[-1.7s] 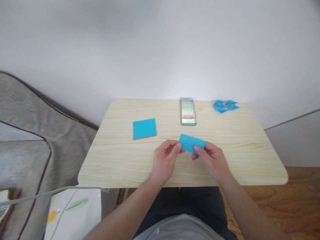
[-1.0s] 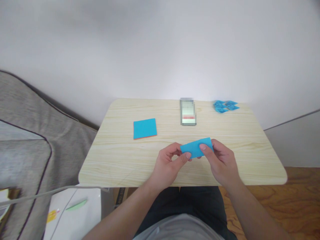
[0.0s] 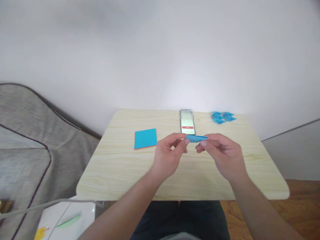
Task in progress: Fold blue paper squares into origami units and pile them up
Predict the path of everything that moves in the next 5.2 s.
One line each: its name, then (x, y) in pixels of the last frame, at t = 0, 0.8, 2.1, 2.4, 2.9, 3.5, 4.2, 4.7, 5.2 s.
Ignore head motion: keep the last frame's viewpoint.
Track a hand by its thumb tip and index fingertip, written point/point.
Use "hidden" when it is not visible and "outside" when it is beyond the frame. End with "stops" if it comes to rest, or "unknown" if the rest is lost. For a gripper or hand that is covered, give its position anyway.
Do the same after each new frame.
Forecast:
folded blue paper: (196, 139) (199, 86) (194, 98) (193, 97) (193, 96) (195, 94) (193, 95) (193, 95) (191, 94)
left hand: (190, 140)/(190, 138) (198, 87)/(193, 89) (196, 90)/(193, 95) (193, 89)/(191, 93) (193, 90)/(194, 90) (192, 91)/(192, 89) (189, 94)/(189, 94) (190, 91)/(188, 94) (186, 87)/(183, 91)
right hand: (202, 143)/(202, 139) (205, 93)/(207, 98) (201, 97)/(202, 90) (200, 99)/(201, 90) (200, 95)/(201, 88) (202, 94)/(200, 92) (201, 95)/(199, 92) (200, 95)/(197, 94) (195, 98)/(192, 102)

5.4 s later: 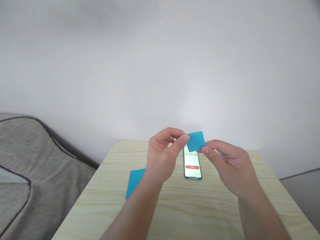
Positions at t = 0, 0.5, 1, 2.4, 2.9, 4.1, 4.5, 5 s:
folded blue paper: (195, 141) (204, 143) (200, 153) (200, 145) (199, 151) (198, 233) (196, 234) (195, 232)
left hand: (190, 136)/(187, 139) (198, 145)/(194, 149) (199, 144)/(194, 151) (192, 142)/(193, 142) (191, 146)/(198, 137) (195, 237)/(199, 235) outside outside
right hand: (204, 148)/(199, 151) (211, 143)/(207, 145) (205, 148)/(201, 152) (211, 138)/(202, 143) (206, 152)/(205, 148) outside outside outside

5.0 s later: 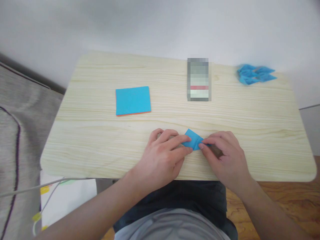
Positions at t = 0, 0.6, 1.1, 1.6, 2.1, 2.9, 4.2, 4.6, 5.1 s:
left hand: (184, 152)/(193, 152) (186, 155)/(196, 151) (186, 155)/(197, 150) (184, 156)/(195, 151) (184, 158)/(198, 148) (185, 163)/(198, 150) (185, 162)/(193, 155) (182, 158)/(191, 150) (183, 158)/(198, 149)
right hand: (202, 146)/(203, 145) (201, 145)/(203, 145) (201, 144)/(204, 144) (201, 145)/(204, 145) (202, 144)/(205, 145) (200, 145)/(203, 143) (201, 149)/(203, 139) (201, 151)/(204, 140) (201, 149)/(201, 137)

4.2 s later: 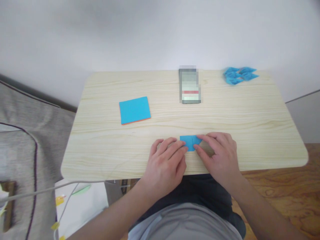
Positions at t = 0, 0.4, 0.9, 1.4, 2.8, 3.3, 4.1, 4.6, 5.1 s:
left hand: (184, 158)/(191, 151) (181, 155)/(188, 147) (182, 155)/(193, 145) (187, 151)/(191, 151) (190, 142)/(187, 145) (189, 141)/(185, 144) (185, 140)/(184, 140) (182, 141)/(183, 139) (180, 141)/(182, 139)
right hand: (197, 145)/(198, 137) (197, 148)/(199, 137) (197, 145)/(196, 135) (197, 143)/(196, 138) (198, 146)/(197, 147) (196, 146)/(198, 148) (196, 146)/(192, 141) (195, 147)/(191, 142) (189, 143)/(192, 142)

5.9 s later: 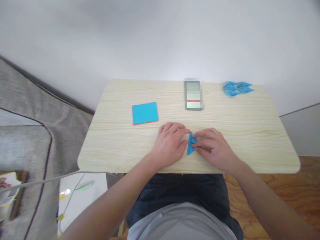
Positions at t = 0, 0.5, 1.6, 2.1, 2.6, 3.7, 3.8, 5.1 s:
folded blue paper: (191, 143) (193, 146) (194, 147) (201, 121) (219, 28) outside outside outside
left hand: (185, 141)/(191, 134) (190, 138)/(193, 136) (190, 147)/(187, 144) (203, 122)/(197, 125) (218, 42)/(225, 31) (235, 0)/outside outside outside
right hand: (196, 147)/(193, 147) (199, 148)/(195, 144) (198, 145)/(198, 145) (204, 121)/(203, 122) (230, 28)/(229, 27) (235, 22)/outside (235, 22)/outside (236, 22)/outside

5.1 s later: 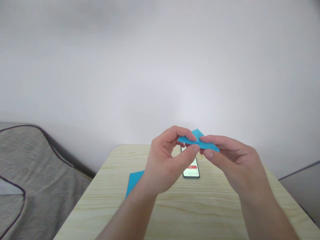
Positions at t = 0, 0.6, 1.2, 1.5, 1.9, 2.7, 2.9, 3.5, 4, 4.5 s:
folded blue paper: (198, 141) (198, 141) (198, 140) (197, 141) (199, 142) (206, 148) (206, 149) (208, 149) (208, 155) (211, 157)
left hand: (200, 146)/(195, 141) (199, 145)/(194, 143) (198, 145)/(193, 142) (199, 152)/(196, 137) (203, 150)/(203, 141) (201, 149)/(201, 146) (202, 150)/(201, 147) (200, 151)/(208, 147) (202, 153)/(209, 145) (208, 161)/(213, 147)
right hand: (205, 151)/(203, 139) (204, 152)/(202, 141) (207, 152)/(206, 141) (207, 153)/(207, 144) (213, 148)/(210, 144) (209, 155)/(208, 150) (210, 156)/(209, 150) (214, 155)/(214, 152) (213, 159)/(214, 155) (215, 163)/(217, 155)

